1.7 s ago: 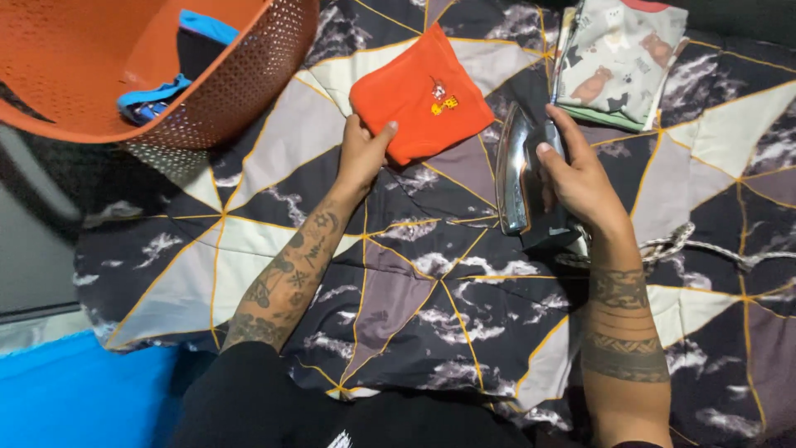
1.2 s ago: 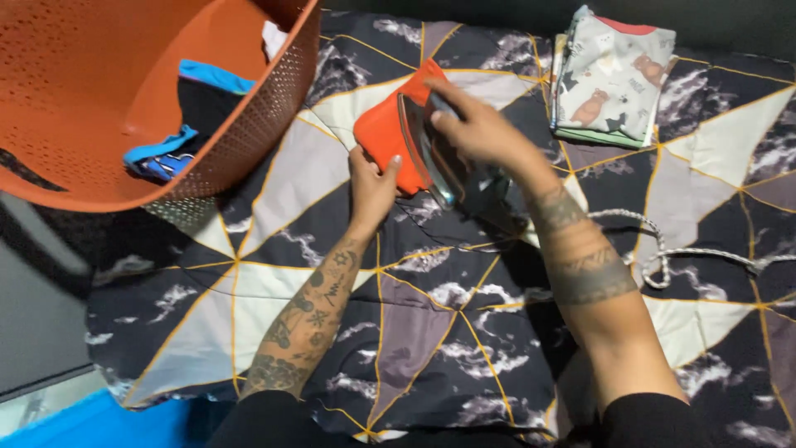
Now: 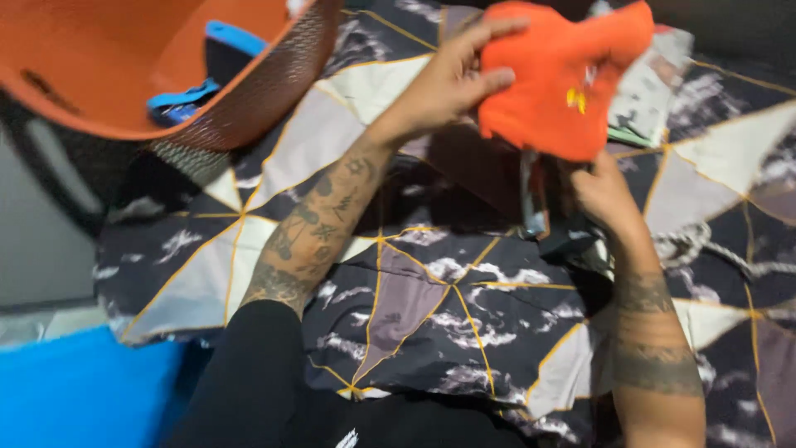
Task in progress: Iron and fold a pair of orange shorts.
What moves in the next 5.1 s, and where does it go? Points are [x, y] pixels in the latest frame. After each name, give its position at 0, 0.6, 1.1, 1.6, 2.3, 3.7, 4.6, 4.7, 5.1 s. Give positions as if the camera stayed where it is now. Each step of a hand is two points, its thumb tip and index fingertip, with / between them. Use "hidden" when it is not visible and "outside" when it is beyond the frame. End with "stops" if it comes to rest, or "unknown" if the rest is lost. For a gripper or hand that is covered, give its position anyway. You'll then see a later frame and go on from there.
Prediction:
orange shorts: [556, 80] [476, 162] [450, 156] [445, 150] [448, 157] [453, 149] [470, 153] [473, 152] [477, 136]
grey corded iron: [553, 199] [571, 193] [494, 161] [500, 171] [497, 152] [504, 188] [578, 191] [579, 187] [559, 178]
left hand: [508, 75]/[522, 22] [459, 146]/[457, 109] [449, 150]/[437, 112] [363, 148]/[425, 124] [435, 131]/[441, 103] [440, 131]/[442, 101] [441, 167]/[439, 152] [448, 167]/[449, 149] [459, 145]/[479, 114]
right hand: [573, 171]/[566, 144] [574, 162]/[587, 122] [488, 120]/[496, 82] [497, 138]/[504, 103] [490, 108]/[498, 72] [499, 165]/[503, 127] [585, 161]/[598, 123] [581, 151]/[601, 112] [564, 155]/[574, 116]

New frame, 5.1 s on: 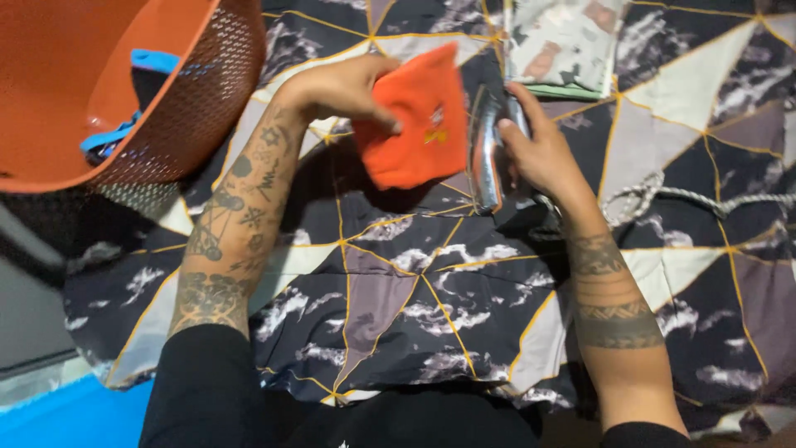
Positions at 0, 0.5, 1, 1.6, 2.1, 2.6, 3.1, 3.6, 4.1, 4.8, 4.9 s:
orange shorts: [413, 119] [406, 116] [382, 116] [392, 117] [405, 124] [402, 123] [398, 119] [393, 119] [400, 120] [395, 117] [391, 118]
grey corded iron: [504, 152] [503, 155] [486, 159] [426, 113] [435, 168] [442, 106] [431, 163] [430, 143] [440, 150] [430, 155] [425, 139]
left hand: [395, 131]/[413, 97] [385, 142]/[346, 105] [415, 136]/[404, 97] [389, 127]/[373, 90] [393, 125]/[370, 88] [397, 127]/[374, 89] [385, 125]/[365, 89] [385, 126]/[367, 88] [392, 129]/[374, 89] [382, 126]/[364, 90] [380, 127]/[363, 90]
right hand: [504, 128]/[510, 86] [507, 132]/[516, 89] [481, 134]/[489, 87] [417, 71]/[422, 29] [438, 137]/[443, 92] [439, 65]/[445, 31] [426, 135]/[424, 93] [419, 111]/[418, 73] [430, 118]/[428, 79] [425, 124]/[423, 83] [416, 109]/[417, 72]

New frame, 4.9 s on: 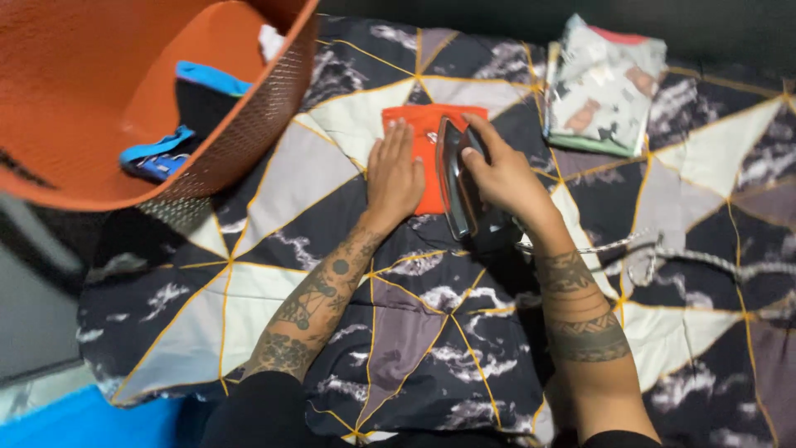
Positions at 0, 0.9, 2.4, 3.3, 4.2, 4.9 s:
orange shorts: [430, 156] [438, 160] [448, 154] [446, 168] [462, 135] [441, 200]
grey corded iron: [470, 182] [480, 176] [540, 220] [544, 189] stops
left hand: [418, 162]/[406, 126] [424, 163]/[419, 129] [474, 226]/[479, 178] [406, 255]/[432, 201] [447, 120]/[440, 103] [404, 158]/[404, 149]
right hand: [466, 152]/[468, 117] [479, 142]/[480, 106] [545, 196]/[546, 158] [547, 164]/[550, 126] [553, 161]/[558, 124] [547, 167]/[554, 130]

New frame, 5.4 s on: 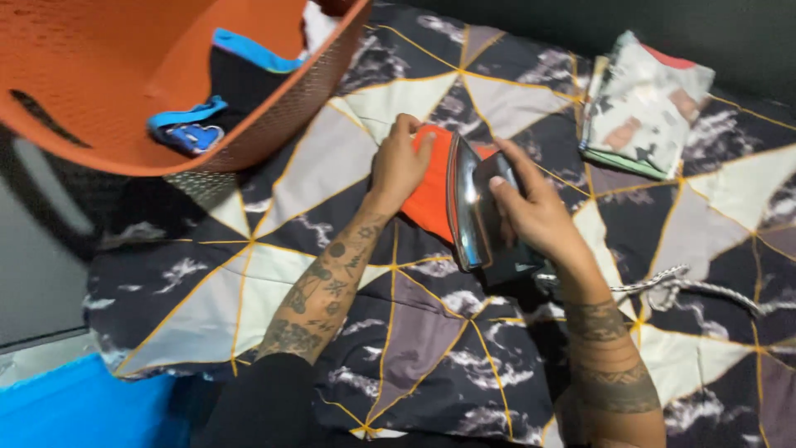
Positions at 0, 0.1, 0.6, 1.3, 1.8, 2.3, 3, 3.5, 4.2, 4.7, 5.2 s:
orange shorts: [438, 184] [434, 181] [441, 185] [467, 186] [513, 158] [620, 95] [628, 81] stops
grey corded iron: [488, 209] [480, 203] [518, 201] [618, 227] stops
left hand: [429, 133]/[414, 123] [426, 134]/[409, 121] [417, 131]/[401, 119] [447, 186]/[460, 155] [466, 169]/[473, 139] [616, 54]/[626, 34] [630, 38]/[617, 20] [632, 87]/[650, 34] [483, 164]/[472, 113] [460, 173]/[443, 130] [462, 170]/[447, 127]
right hand: [495, 186]/[495, 142] [472, 176]/[475, 134] [522, 172]/[526, 135] [531, 184]/[570, 125] [538, 133]/[546, 123] [683, 80]/[699, 48] [685, 53]/[708, 39] [666, 66]/[708, 39] [537, 174]/[562, 131] [490, 170]/[507, 135] [493, 167]/[514, 132]

